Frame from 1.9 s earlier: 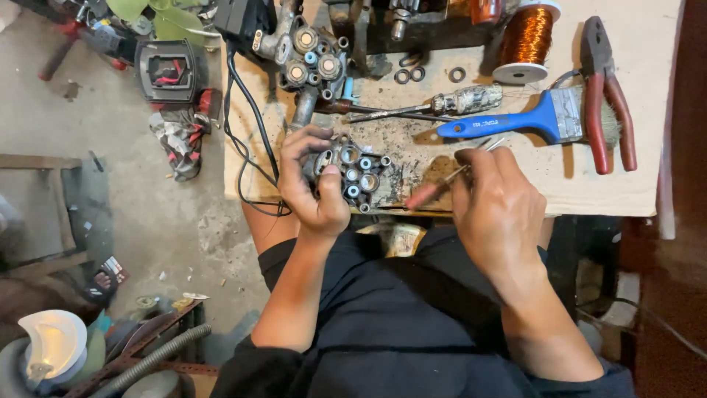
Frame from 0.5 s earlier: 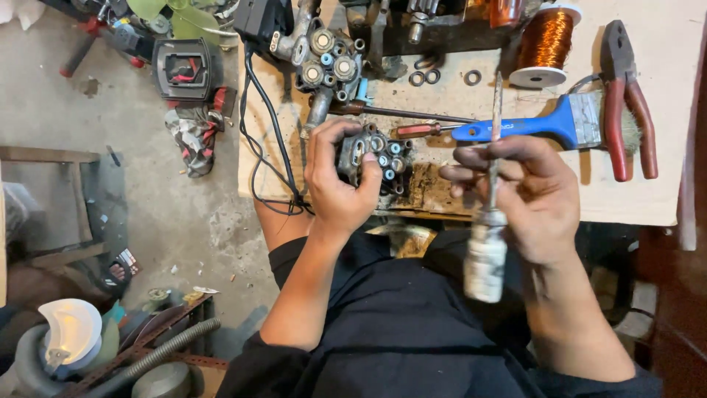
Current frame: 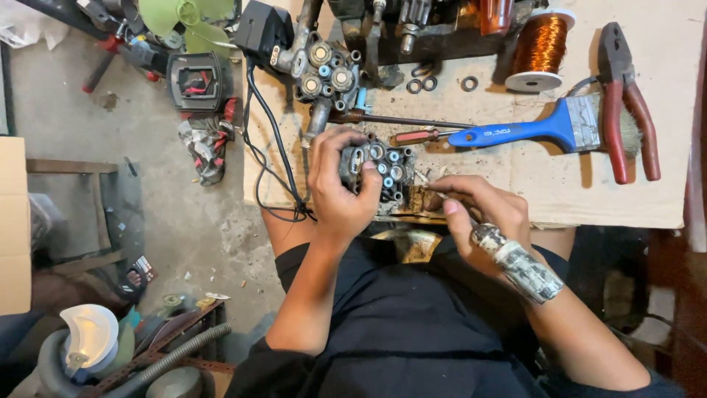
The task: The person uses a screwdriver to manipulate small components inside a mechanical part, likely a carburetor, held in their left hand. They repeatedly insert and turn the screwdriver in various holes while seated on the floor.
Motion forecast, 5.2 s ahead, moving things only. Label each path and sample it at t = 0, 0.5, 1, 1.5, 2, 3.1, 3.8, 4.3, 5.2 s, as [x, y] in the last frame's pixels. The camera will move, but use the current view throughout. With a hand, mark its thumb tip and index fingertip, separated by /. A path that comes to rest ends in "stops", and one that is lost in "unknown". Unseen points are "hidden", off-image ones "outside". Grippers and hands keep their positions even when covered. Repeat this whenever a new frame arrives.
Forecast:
large screwdriver with worn white handle: [486, 234] [471, 221] [458, 219] [458, 209] [485, 211] [457, 202] [456, 217] [459, 219] [475, 188]
left hand: [364, 162]/[360, 140] [366, 162]/[369, 132] [364, 157]/[367, 127] [364, 161]/[368, 131] [363, 161]/[365, 133] [364, 162]/[367, 135] [363, 161]/[367, 136] [363, 163]/[366, 140] [360, 155]/[372, 135]
right hand: [447, 199]/[431, 184] [430, 190]/[424, 190] [420, 189]/[415, 193] [421, 187]/[414, 189] [441, 187]/[435, 187] [422, 182]/[425, 195] [423, 187]/[421, 197] [426, 191]/[427, 200] [429, 179]/[429, 184]

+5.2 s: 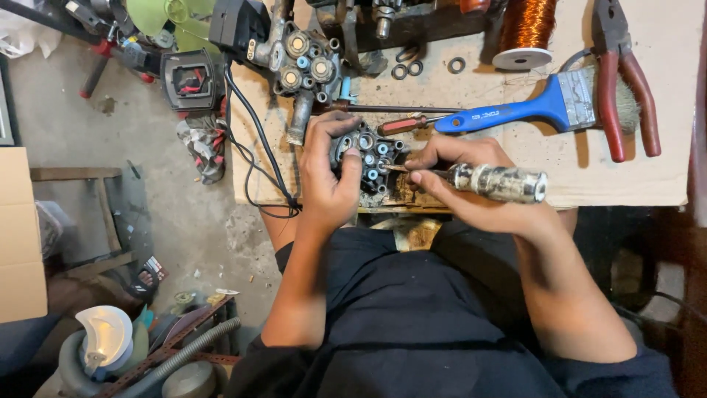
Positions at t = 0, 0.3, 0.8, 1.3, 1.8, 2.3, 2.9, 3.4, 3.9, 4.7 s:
grey metal pump housing with blue valves: [367, 161] [367, 163] [362, 167] [359, 169] [354, 174] [350, 172] [337, 185] [331, 181] [366, 173] [372, 146]
small red-handled screwdriver: [420, 122] [420, 122] [420, 122] [420, 122] [420, 122] [420, 122] [418, 138] [474, 161] [495, 152] [473, 166]
large screwdriver with worn white handle: [463, 177] [430, 224] [472, 174] [481, 198] [436, 112] [443, 102] stops
left hand: [344, 149]/[354, 127] [345, 154]/[353, 130] [333, 141]/[354, 131] [318, 151]/[345, 130] [318, 150]/[338, 141] [310, 152]/[328, 135] [277, 173]/[312, 147] [277, 178]/[304, 149] [369, 184]/[377, 175] [377, 144]/[345, 122]
right hand: [414, 169]/[414, 175] [394, 195]/[395, 198] [416, 165]/[416, 173] [433, 174]/[432, 171] [445, 112]/[471, 104] [429, 130]/[426, 124] [410, 147]/[412, 138] [457, 155]/[477, 153] [502, 136]/[498, 138] [465, 154]/[452, 156]

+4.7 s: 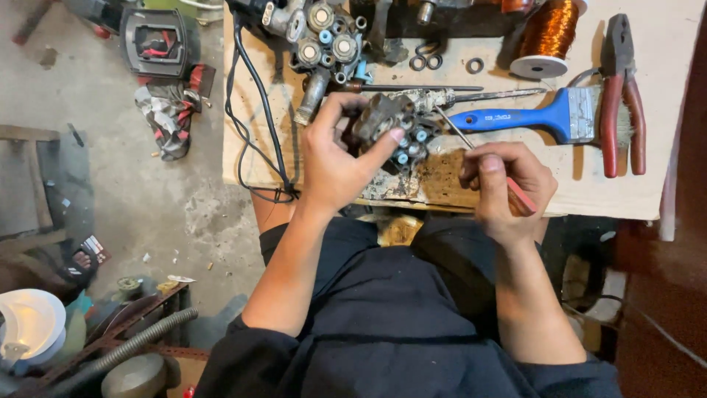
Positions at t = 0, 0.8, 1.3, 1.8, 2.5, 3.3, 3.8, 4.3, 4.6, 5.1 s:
grey metal pump housing with blue valves: [392, 135] [401, 142] [408, 142] [410, 147] [404, 148] [404, 129] [403, 129] [401, 125] stops
left hand: [398, 134]/[365, 106] [388, 127]/[393, 105] [428, 186]/[408, 91] [418, 185]/[402, 98] [419, 186]/[406, 107] [420, 162]/[371, 68] [419, 166]/[371, 67] [417, 161]/[387, 81] [409, 158]/[387, 85] [412, 159]/[382, 80]
right hand: [485, 154]/[469, 155] [457, 169]/[459, 162] [476, 157]/[471, 155] [488, 164]/[477, 158] [483, 167]/[473, 161] [470, 177]/[461, 167] [473, 177]/[464, 167] [469, 167]/[456, 168] [467, 168]/[455, 167] [462, 161]/[472, 147]

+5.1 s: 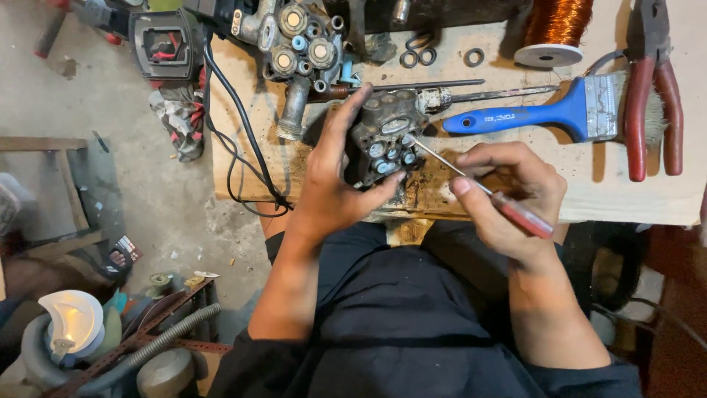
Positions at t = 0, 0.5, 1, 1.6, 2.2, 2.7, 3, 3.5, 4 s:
grey metal pump housing with blue valves: [387, 135] [375, 152] [376, 151] [382, 140] [384, 136] stops
small red-handled screwdriver: [484, 189] [486, 183] [455, 203] [470, 188] [468, 197] [466, 197] [473, 187] [473, 194] [483, 164]
left hand: [403, 173]/[360, 92] [389, 173]/[367, 118] [383, 164]/[372, 112] [385, 160]/[374, 109] [385, 160]/[372, 106] [385, 158]/[374, 109] [388, 158]/[373, 111] [390, 159]/[376, 109] [392, 157]/[381, 108]
right hand: [454, 177]/[466, 161] [433, 167]/[425, 160] [401, 176]/[396, 167] [414, 160]/[411, 154] [411, 161]/[417, 164] [414, 158]/[422, 168] [417, 156]/[426, 163] [418, 160]/[424, 166] [423, 151]/[430, 155]

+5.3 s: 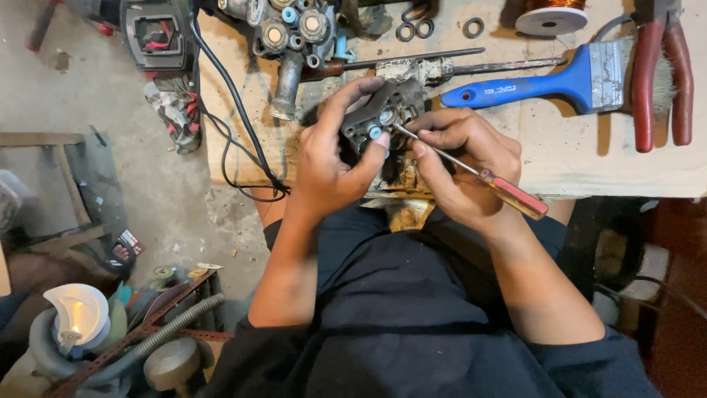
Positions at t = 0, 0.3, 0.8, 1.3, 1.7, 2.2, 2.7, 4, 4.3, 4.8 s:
small red-handled screwdriver: [472, 169] [441, 195] [480, 146] [480, 132] [484, 151] [476, 145] [478, 143] [468, 162] [470, 161] [453, 184]
right hand: [418, 142]/[429, 144] [406, 159]/[417, 157] [415, 128]/[435, 147] [419, 124]/[439, 139] [424, 130]/[438, 139] [413, 133]/[422, 134] [414, 133]/[424, 132] [409, 138]/[417, 141] [407, 135]/[415, 139] [401, 142]/[417, 155]

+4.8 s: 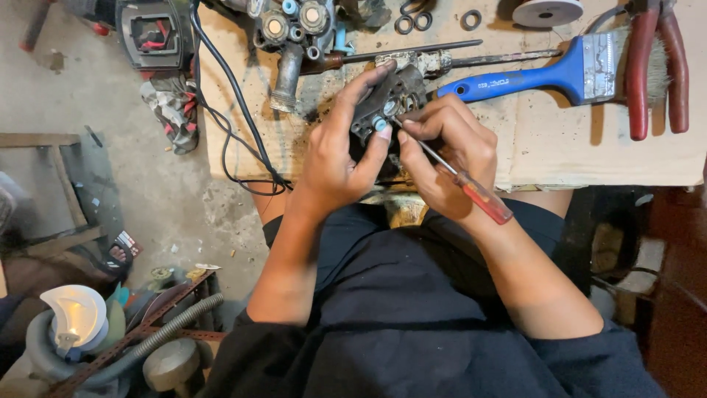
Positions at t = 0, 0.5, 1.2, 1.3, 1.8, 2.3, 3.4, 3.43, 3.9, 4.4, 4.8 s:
grey metal pump housing with blue valves: [387, 106] [389, 109] [385, 108] [388, 108] [386, 109] [384, 107] [374, 128] [369, 126] stops
small red-handled screwdriver: [453, 171] [426, 191] [443, 183] [456, 175] [480, 130] [492, 145] [513, 149] [512, 147] [469, 166] [469, 157] [456, 155]
left hand: [383, 130]/[376, 72] [386, 133]/[382, 81] [387, 134]/[380, 78] [392, 136]/[385, 81] [388, 131]/[381, 75] [386, 129]/[378, 72] [372, 151]/[403, 126] [369, 147]/[394, 116] [368, 119]/[364, 68] [349, 106]/[362, 71] [351, 101]/[368, 70]
right hand: [402, 130]/[417, 143] [395, 141]/[408, 147] [406, 138]/[413, 142] [411, 129]/[419, 139] [416, 114]/[435, 127] [422, 128]/[435, 134] [465, 114]/[464, 106] [464, 116]/[463, 106] [432, 143]/[428, 136] [425, 137]/[415, 136] [409, 135]/[401, 138]

